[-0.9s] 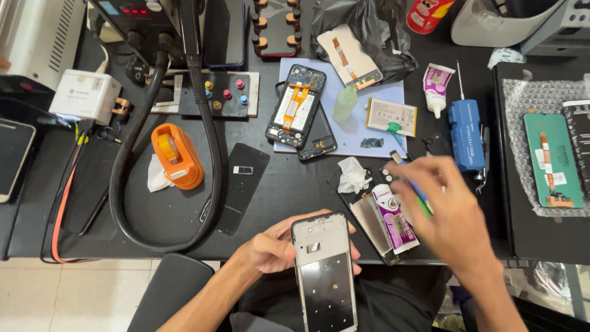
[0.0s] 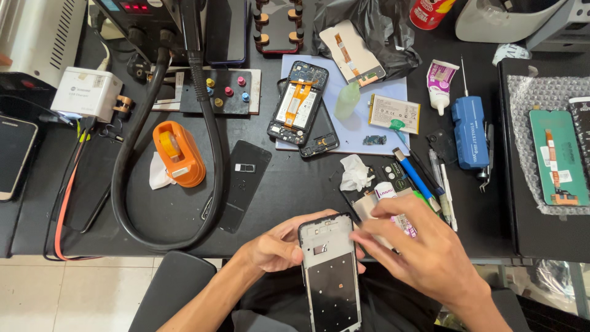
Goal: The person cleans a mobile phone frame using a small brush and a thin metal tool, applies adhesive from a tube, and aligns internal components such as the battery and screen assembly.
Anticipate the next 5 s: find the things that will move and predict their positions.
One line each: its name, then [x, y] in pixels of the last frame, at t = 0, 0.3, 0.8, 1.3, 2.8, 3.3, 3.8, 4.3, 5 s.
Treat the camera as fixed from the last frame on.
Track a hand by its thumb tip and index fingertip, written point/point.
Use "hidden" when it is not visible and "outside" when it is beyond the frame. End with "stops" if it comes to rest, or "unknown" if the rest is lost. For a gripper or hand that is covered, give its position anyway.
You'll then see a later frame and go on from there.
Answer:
gray and black phone frame: [331, 276] [332, 276] [324, 271] [326, 223] [346, 190] [319, 155] [311, 160] stops
white and purple adhesive tube: [395, 214] [395, 214] [395, 214] [407, 216] [384, 222] [376, 185] [369, 176] [369, 177] [368, 186]
left hand: [296, 256]/[347, 221] [301, 257]/[345, 220] [292, 254]/[344, 219] [293, 190]/[340, 168] [313, 154]/[374, 144] [282, 119]/[346, 107] [278, 131]/[332, 124] [279, 135]/[332, 131] [272, 125]/[332, 112]
right hand: [358, 242]/[364, 224] [348, 249]/[345, 221] [384, 213]/[393, 197] [390, 215]/[410, 190] [366, 231]/[367, 213] [360, 199]/[354, 177] [361, 189]/[357, 171] [359, 192]/[359, 178] [362, 200]/[373, 177]

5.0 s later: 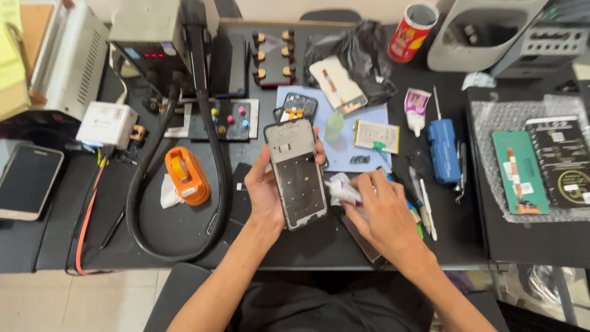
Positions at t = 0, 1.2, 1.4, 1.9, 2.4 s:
gray and black phone frame: [296, 173] [314, 195] [313, 194] [311, 223] [301, 224]
white and purple adhesive tube: [348, 194] [365, 194] [361, 198] [381, 213] [385, 212]
left hand: [262, 145]/[314, 132] [282, 168]/[330, 154] [281, 168]/[327, 153] [289, 198]/[319, 182] [279, 200]/[304, 190]
right hand: [346, 207]/[354, 186] [342, 202]/[338, 195] [339, 203]/[337, 199] [366, 218]/[376, 203] [363, 217]/[372, 210]

